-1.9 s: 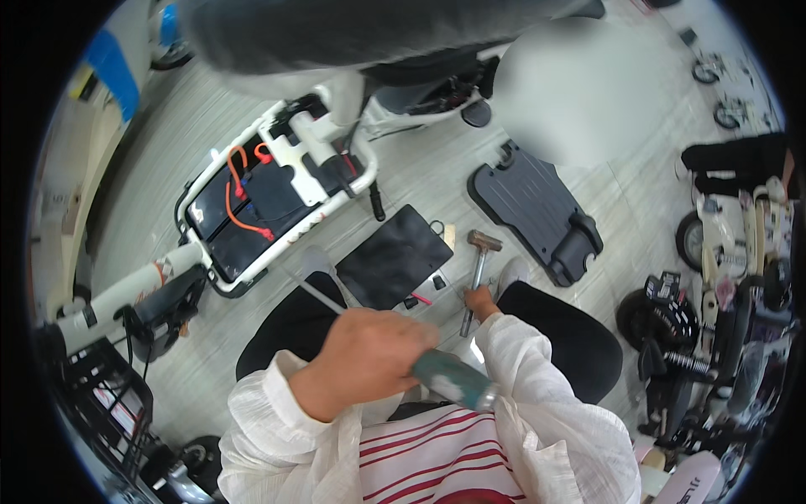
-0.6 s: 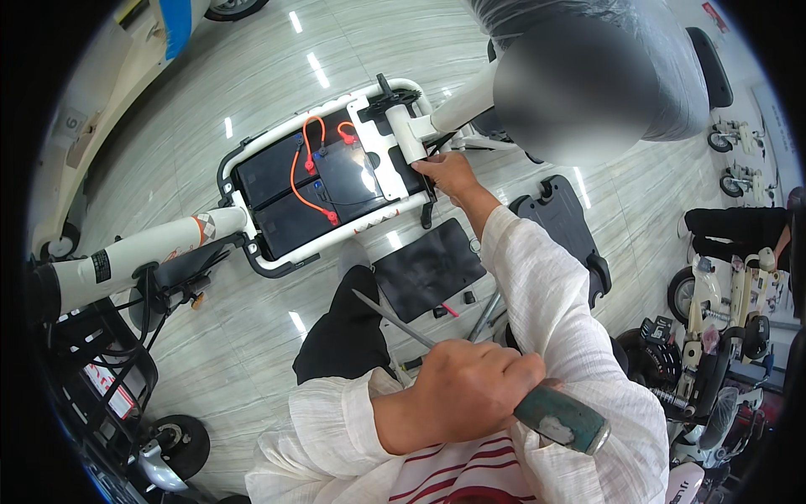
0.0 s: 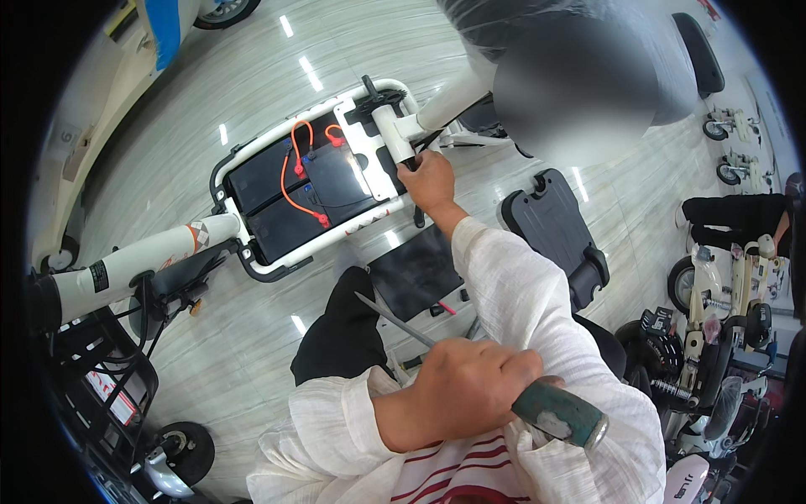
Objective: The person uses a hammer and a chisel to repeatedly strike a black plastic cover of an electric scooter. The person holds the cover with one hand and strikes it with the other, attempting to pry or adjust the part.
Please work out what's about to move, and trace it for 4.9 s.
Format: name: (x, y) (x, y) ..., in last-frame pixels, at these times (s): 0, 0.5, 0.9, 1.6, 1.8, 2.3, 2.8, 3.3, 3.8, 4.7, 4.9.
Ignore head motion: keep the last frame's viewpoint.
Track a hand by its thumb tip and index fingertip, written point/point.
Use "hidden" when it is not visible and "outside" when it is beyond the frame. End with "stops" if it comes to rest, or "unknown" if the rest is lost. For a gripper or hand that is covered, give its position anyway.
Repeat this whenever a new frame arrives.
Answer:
long screwdriver with green handle: (526, 401) (521, 391) (471, 401) (496, 328) (526, 267) (612, 286) (532, 257) (526, 256) (510, 273) (526, 314) (498, 324)
left hand: (554, 385)/(516, 377) (548, 379)/(518, 367) (506, 391)/(491, 379) (512, 326)/(513, 311) (540, 281)/(538, 258) (480, 199)/(462, 189) (446, 185)/(454, 192) (444, 181)/(449, 188) (439, 190)/(443, 192) (523, 326)/(542, 263) (502, 333)/(530, 297)
right hand: (401, 167)/(415, 167) (399, 167)/(411, 168) (396, 171)/(406, 169) (470, 213)/(477, 197) (564, 329)/(556, 260) (621, 304)/(631, 281) (566, 296)/(585, 271) (553, 296)/(572, 274) (532, 313)/(549, 280) (494, 336)/(536, 296) (493, 351)/(541, 296)

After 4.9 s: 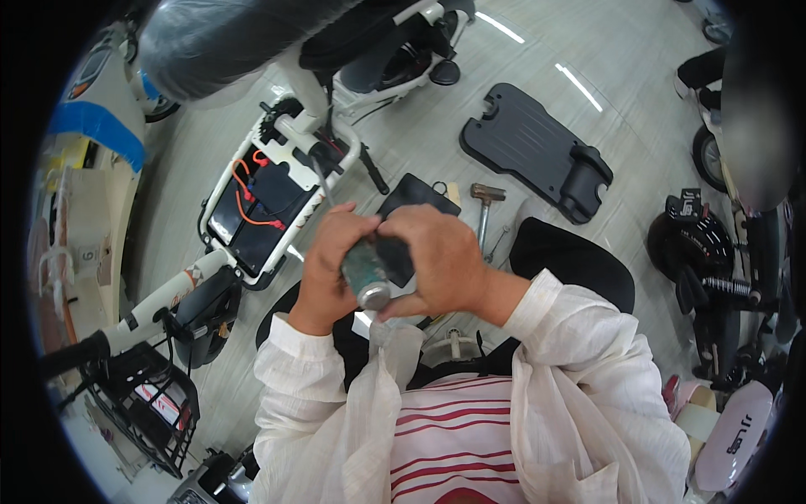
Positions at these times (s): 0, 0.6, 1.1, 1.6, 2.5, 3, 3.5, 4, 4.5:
long screwdriver with green handle: (358, 258) (340, 290) (332, 269) (321, 260) (308, 274) (312, 265) (314, 268) (312, 263) (290, 267)
rusty hammer with metal handle: (484, 219) (486, 227) (479, 205) (435, 346) (380, 377) (380, 373) (386, 372) (394, 367) (375, 383)
left hand: (389, 267)/(371, 222) (384, 273)/(357, 265) (371, 246)/(346, 249) (355, 236)/(333, 239) (348, 254)/(322, 255) (352, 244)/(324, 244) (350, 241)/(328, 245) (336, 239)/(315, 242) (310, 240)/(292, 245)
right hand: (379, 287)/(394, 216) (475, 234)/(488, 235) (469, 205)/(469, 204) (445, 373)/(445, 338) (395, 392)/(420, 354) (403, 386)/(416, 350) (407, 384)/(421, 349) (415, 382)/(434, 350) (392, 394)/(416, 365)

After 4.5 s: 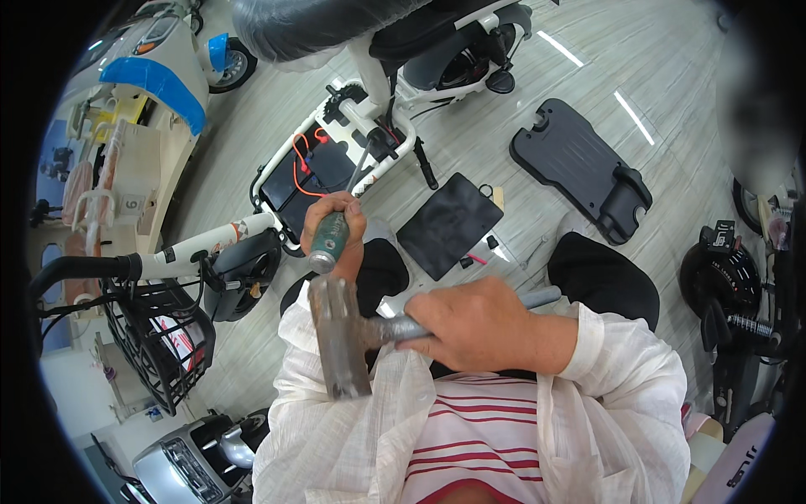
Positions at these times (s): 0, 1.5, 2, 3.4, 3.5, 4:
long screwdriver with green handle: (335, 224) (317, 227) (332, 228) (309, 232) (342, 212) (392, 214)
rusty hammer with metal handle: (393, 329) (376, 310) (380, 319) (450, 249) (517, 221) (527, 234)
left hand: (358, 204)/(341, 205) (338, 210)/(324, 208) (353, 210)/(337, 207) (340, 208)/(332, 205) (370, 195)/(358, 190) (418, 209)/(402, 198)
right hand: (406, 349)/(435, 323) (388, 335)/(418, 306) (394, 341)/(422, 311) (447, 267)/(461, 273) (488, 216)/(497, 232) (514, 201)/(512, 208)

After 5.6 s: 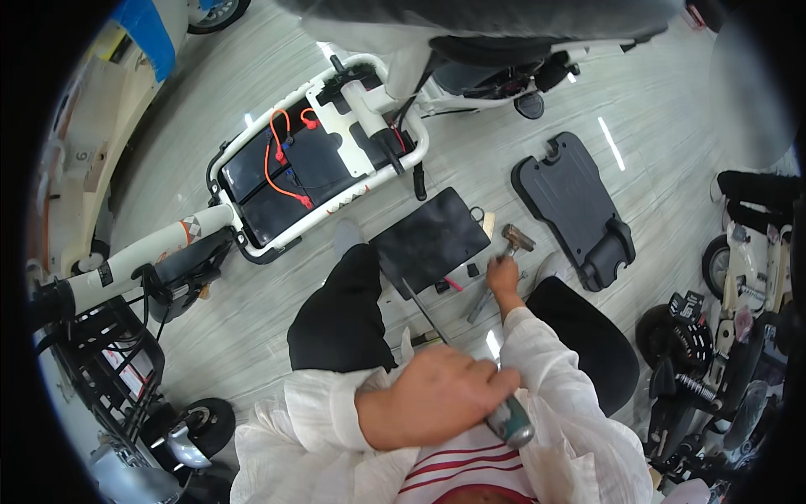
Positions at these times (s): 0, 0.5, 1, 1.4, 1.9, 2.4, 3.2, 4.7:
long screwdriver with green handle: (485, 391) (402, 355) (385, 362) (397, 362) (405, 355) (469, 291) (585, 197) (531, 182)
rusty hammer with metal handle: (500, 265) (527, 249) stops
left hand: (483, 395)/(494, 384) (421, 390)/(421, 381) (402, 400)/(398, 391) (412, 400)/(417, 391) (413, 399)/(429, 377) (484, 303)/(470, 264) (544, 188)/(542, 177) (483, 170)/(481, 164)
right hand: (491, 257)/(496, 260) (395, 137)/(405, 139) (398, 134)/(406, 136) (397, 137)/(407, 140) (483, 179)/(491, 186) (496, 327)/(489, 265) (624, 212)/(614, 205) (564, 190)/(554, 191)

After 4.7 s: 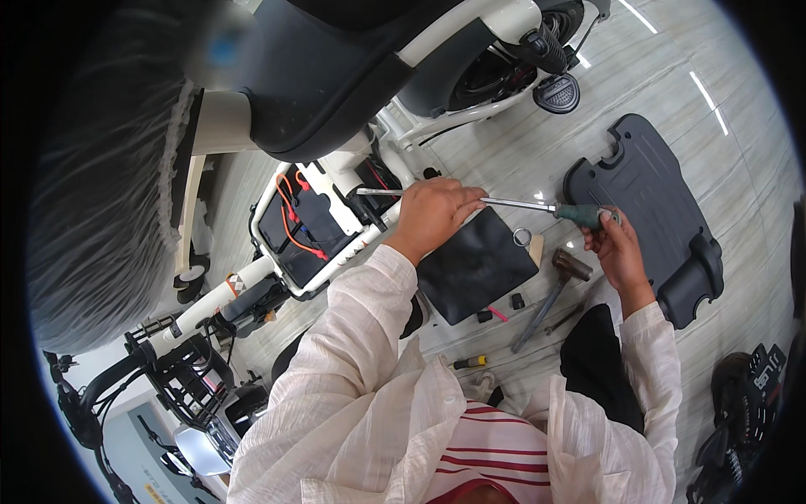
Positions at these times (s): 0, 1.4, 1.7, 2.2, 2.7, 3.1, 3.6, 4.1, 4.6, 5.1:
long screwdriver with green handle: (554, 209) (548, 211) (553, 200) (544, 198) (550, 195) (546, 190) (524, 183) (555, 199) (548, 197) (548, 189)
rusty hammer with metal handle: (552, 295) (552, 295) (552, 295) (569, 284) (692, 264) (676, 260) (677, 261) (680, 269) (679, 272) (677, 280)
left hand: (481, 207)/(480, 197) (569, 226)/(582, 198) (575, 217)/(584, 191) (577, 217)/(590, 186) (576, 212)/(591, 183) (579, 206)/(592, 175) (563, 199)/(576, 167) (592, 219)/(607, 186) (582, 214)/(597, 183) (579, 207)/(594, 175)
right hand: (607, 212)/(597, 211) (595, 212)/(585, 215) (558, 279)/(560, 302) (561, 266)/(553, 278) (697, 237)/(680, 248) (674, 230)/(661, 244) (676, 230)/(664, 244) (686, 238)/(672, 249) (684, 240)/(671, 251) (662, 248)/(651, 266)

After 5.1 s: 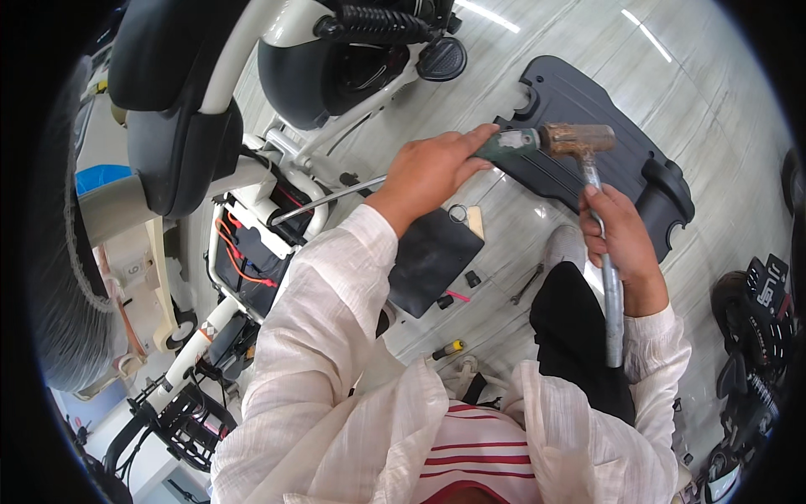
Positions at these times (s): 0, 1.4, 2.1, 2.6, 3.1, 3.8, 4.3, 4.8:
long screwdriver with green handle: (447, 159) (447, 181) (441, 173) (399, 221) (416, 260) (414, 265) (379, 273) (308, 294)
rusty hammer with metal handle: (598, 214) (591, 213) (704, 248) (620, 291) (630, 319) (643, 340) (650, 332) (577, 413)
left hand: (487, 167)/(495, 129) (483, 195)/(502, 141) (449, 198)/(470, 125) (416, 248)/(418, 173) (431, 290)/(440, 219) (425, 295)/(434, 222) (413, 300)/(386, 225) (361, 316)/(296, 260)
right hand: (595, 184)/(588, 207) (597, 179)/(586, 200) (708, 264)/(663, 240) (602, 311)/(583, 235) (614, 345)/(601, 265) (638, 369)/(619, 264) (603, 338)/(596, 322) (548, 371)/(556, 333)

